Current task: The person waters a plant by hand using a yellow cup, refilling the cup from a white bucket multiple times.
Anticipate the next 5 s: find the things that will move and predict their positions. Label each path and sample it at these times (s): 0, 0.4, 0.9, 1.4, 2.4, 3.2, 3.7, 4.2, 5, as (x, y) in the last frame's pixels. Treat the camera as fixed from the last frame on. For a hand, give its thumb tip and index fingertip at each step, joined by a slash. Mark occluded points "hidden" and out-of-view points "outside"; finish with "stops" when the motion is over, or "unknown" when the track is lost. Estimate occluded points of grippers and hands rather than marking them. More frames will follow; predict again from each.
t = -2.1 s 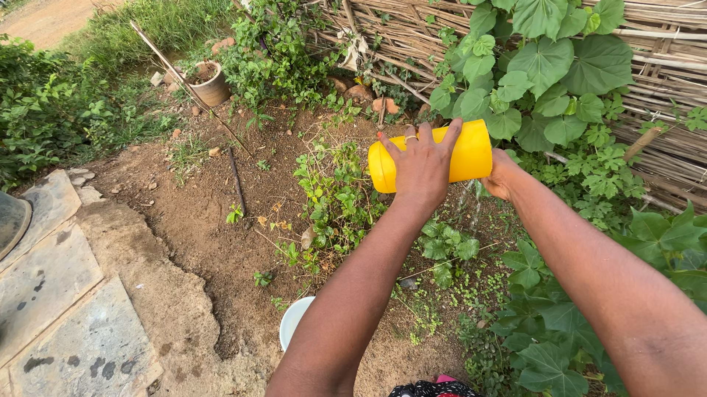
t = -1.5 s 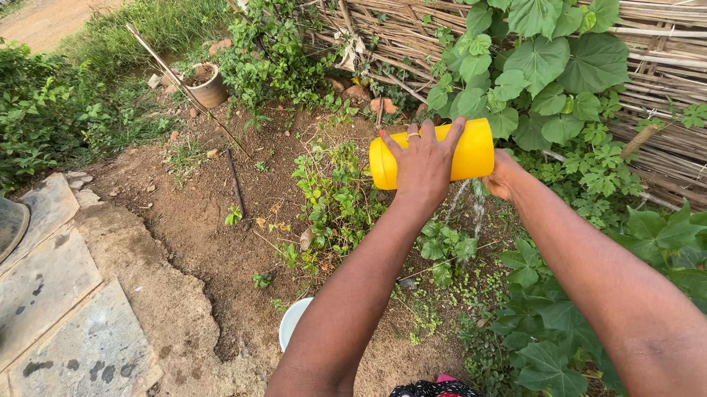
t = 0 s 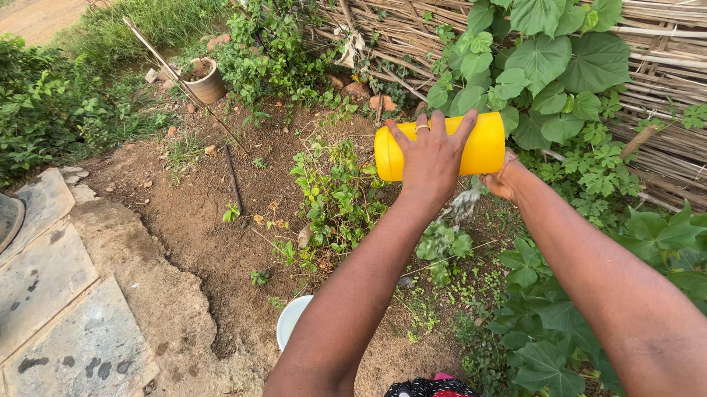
yellow plastic cup: (440, 147) (445, 145) (449, 145) (459, 144) (453, 155) (319, 230) (273, 314) (271, 356) (268, 375)
white bucket with red handle: (293, 321) (293, 321) (293, 321) (293, 321) (293, 321) (293, 321) (293, 321) (293, 321) (258, 322)
left hand: (447, 149)/(472, 108) (452, 150)/(478, 108) (455, 149)/(484, 108) (469, 145)/(497, 107) (466, 160)/(493, 124) (329, 260)/(289, 219) (286, 335)/(247, 309) (285, 371)/(249, 354) (284, 389)/(248, 373)
right hand: (478, 147)/(477, 146) (475, 154)/(476, 150) (474, 155)/(476, 151) (481, 157)/(480, 157) (484, 161)/(482, 157) (395, 204)/(395, 199) (336, 288)/(339, 273) (335, 350)/(341, 333) (341, 341)/(347, 333)

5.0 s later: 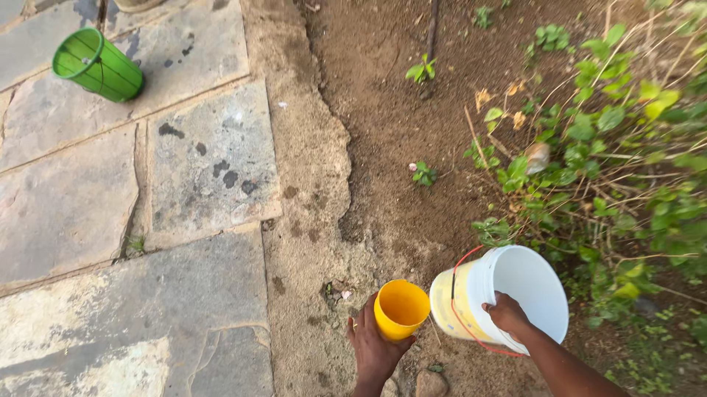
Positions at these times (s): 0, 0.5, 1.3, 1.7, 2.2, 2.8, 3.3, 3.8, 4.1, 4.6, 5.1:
yellow plastic cup: (401, 310) (382, 301) (369, 169) outside hidden hidden hidden hidden hidden hidden hidden
white bucket with red handle: (499, 300) outside hidden hidden hidden hidden hidden hidden hidden hidden hidden
left hand: (415, 341)/(377, 291) (401, 332)/(345, 271) (394, 218)/(377, 63) unknown
right hand: (481, 302)/(490, 295) (525, 264)/(531, 256) unknown

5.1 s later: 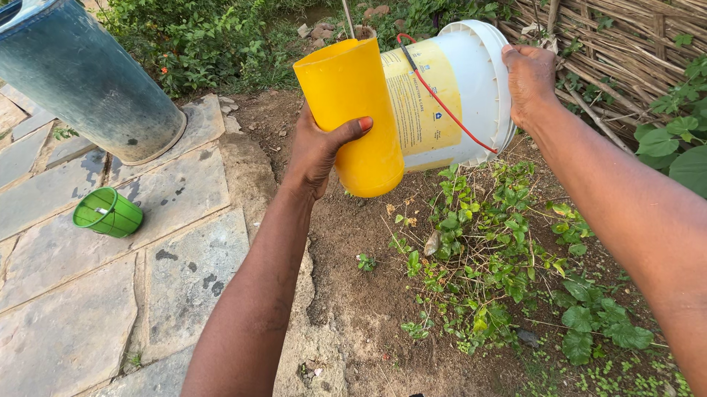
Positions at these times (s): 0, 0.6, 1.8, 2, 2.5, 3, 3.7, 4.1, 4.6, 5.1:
yellow plastic cup: (351, 114) (366, 126) (247, 275) (195, 312) (99, 369) (56, 309) outside outside outside outside
white bucket with red handle: (442, 99) (451, 111) (327, 248) (293, 270) (196, 273) (138, 247) (35, 218) outside outside outside
left hand: (368, 124)/(344, 92) (383, 130)/(360, 100) (271, 286)/(223, 264) (220, 320)/(173, 302) (125, 373)/(74, 364) (72, 308)/(32, 309) outside outside outside outside
right hand: (504, 49)/(493, 51) (507, 60)/(501, 67) (339, 264)/(327, 249) (308, 281)/(295, 267) (225, 290)/(213, 277) (156, 255)/(145, 247) (56, 224)/(46, 217) (16, 218)/(7, 209) outside outside

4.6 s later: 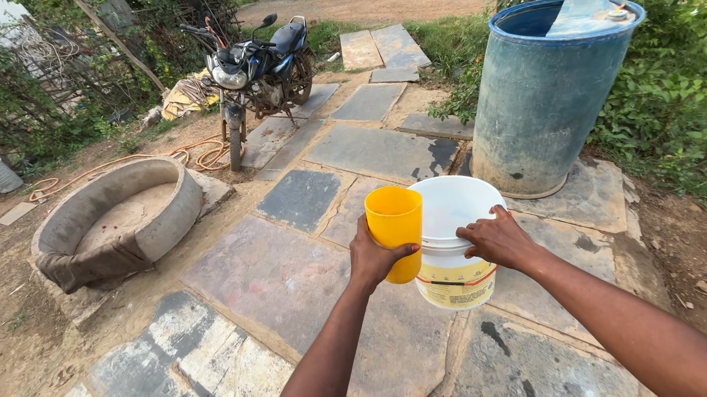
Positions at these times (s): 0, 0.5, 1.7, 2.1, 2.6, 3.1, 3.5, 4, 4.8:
yellow plastic cup: (395, 232) (364, 162) (384, 72) (394, 54) (401, 47) (410, 51) (412, 69) (407, 104) (407, 125)
white bucket with red handle: (455, 241) (423, 181) (433, 104) (437, 85) (438, 83) (441, 88) (444, 103) (439, 139) (443, 156)
left hand: (416, 248)/(374, 214) (377, 167)/(347, 146) (391, 78)/(377, 66) (400, 61)/(388, 52) (407, 49)/(398, 44) (415, 51)/(407, 48) (418, 69)/(408, 69) (412, 103)/(403, 104) (411, 125)/(403, 125)
right hand: (467, 256)/(459, 236) (424, 188)/(419, 173) (427, 107)/(428, 99) (434, 90)/(436, 84) (437, 86)/(439, 81) (441, 90)/(443, 87) (445, 108)/(445, 105) (441, 143)/(442, 141) (437, 164)/(436, 165)

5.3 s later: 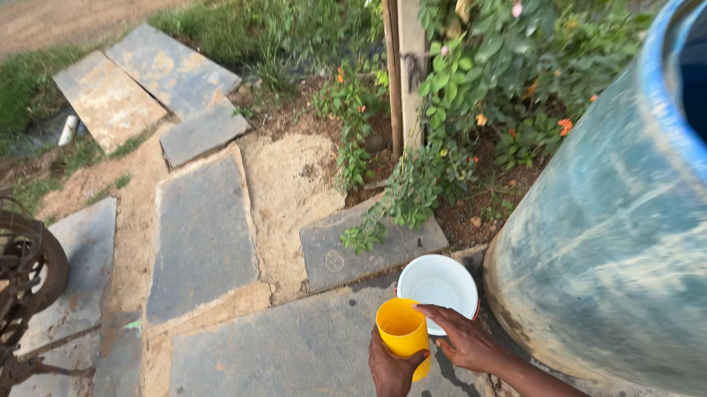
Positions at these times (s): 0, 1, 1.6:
yellow plastic cup: (404, 335) outside outside
left hand: (428, 352)/(385, 319) outside/(676, 70) outside/(660, 140)
right hand: (439, 339)/(421, 298) outside outside

